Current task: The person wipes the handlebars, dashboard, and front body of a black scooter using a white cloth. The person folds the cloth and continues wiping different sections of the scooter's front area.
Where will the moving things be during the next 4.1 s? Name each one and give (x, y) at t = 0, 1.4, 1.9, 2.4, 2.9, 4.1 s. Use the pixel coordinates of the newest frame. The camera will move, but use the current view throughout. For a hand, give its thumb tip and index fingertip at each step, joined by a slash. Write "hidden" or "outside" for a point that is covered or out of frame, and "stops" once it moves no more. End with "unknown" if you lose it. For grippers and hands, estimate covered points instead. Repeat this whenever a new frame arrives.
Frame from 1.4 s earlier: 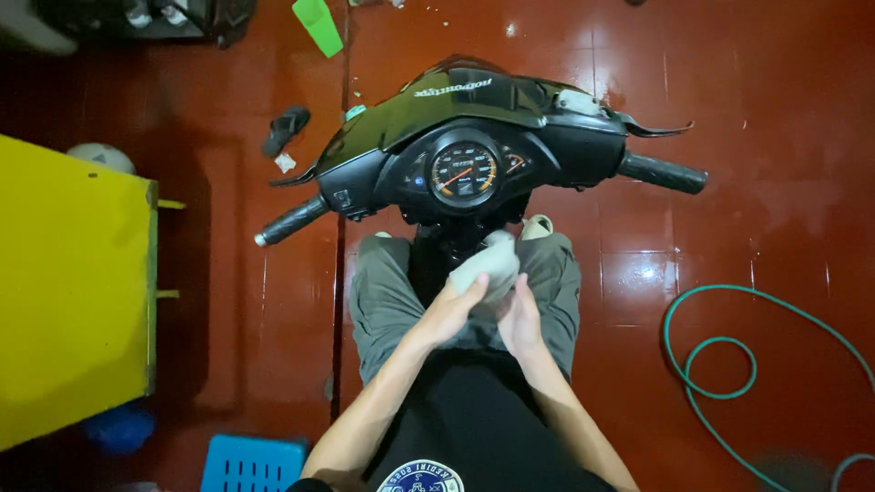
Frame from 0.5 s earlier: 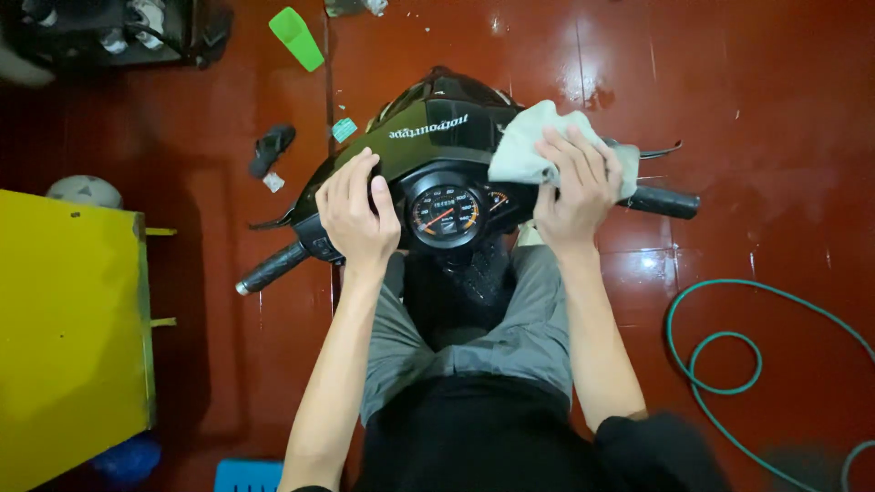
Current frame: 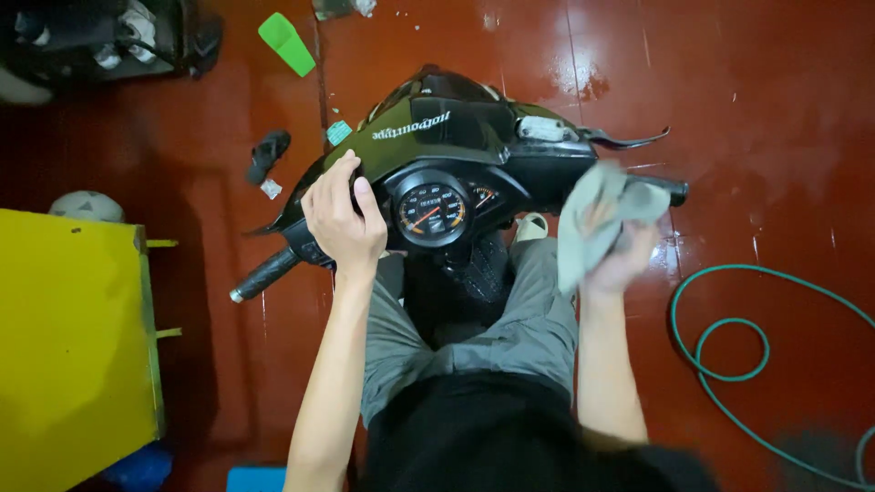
white cloth: (602, 219) (564, 285) (585, 155) (415, 158) (389, 178) (363, 220)
left hand: (362, 178)/(360, 159) (355, 201)/(340, 177) (241, 217)/(242, 205) (241, 209)/(257, 210) (236, 216)/(256, 216) (245, 213)/(265, 214)
right hand: (631, 216)/(621, 218) (600, 251)/(583, 243) (584, 185)/(568, 192) (359, 175)/(352, 154) (389, 205)/(352, 182) (350, 248)/(356, 215)

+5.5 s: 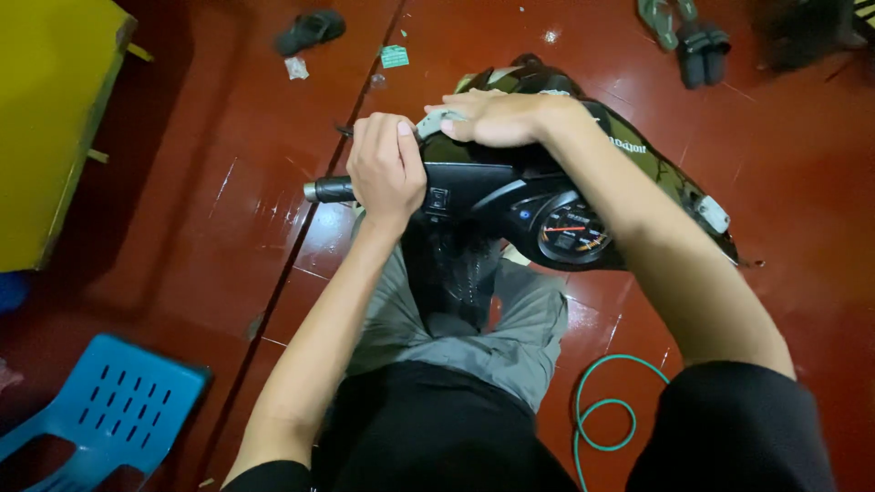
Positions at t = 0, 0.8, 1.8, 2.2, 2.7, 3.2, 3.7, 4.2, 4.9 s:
white cloth: (440, 123) (503, 91) (649, 143) (552, 101) (565, 109) (578, 109) (598, 110) (593, 109) (621, 121)
left hand: (404, 127)/(411, 133) (406, 128)/(409, 134) (539, 167)/(537, 136) (547, 168)/(536, 141) (547, 163)/(532, 135) (546, 168)/(531, 140) stops
right hand: (448, 126)/(439, 107) (465, 93)/(498, 107) (603, 207)/(600, 151) (559, 106)/(563, 101) (548, 93)/(547, 104) (569, 75)/(565, 91) (576, 88)/(563, 101) (584, 89)/(571, 97) (591, 99)/(584, 102)

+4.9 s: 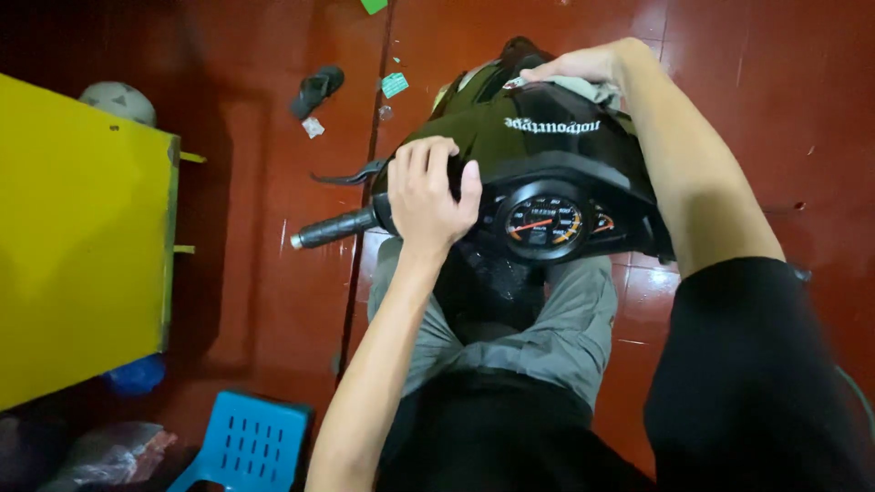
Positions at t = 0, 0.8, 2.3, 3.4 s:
white cloth: (574, 87) (634, 106) (573, 294) (652, 170)
left hand: (475, 165)/(457, 150) (474, 164)/(458, 155) (557, 289)/(580, 263) (542, 180)/(546, 143)
right hand: (529, 78)/(536, 78) (620, 91)/(617, 112) (617, 312)/(585, 274) (644, 197)/(666, 165)

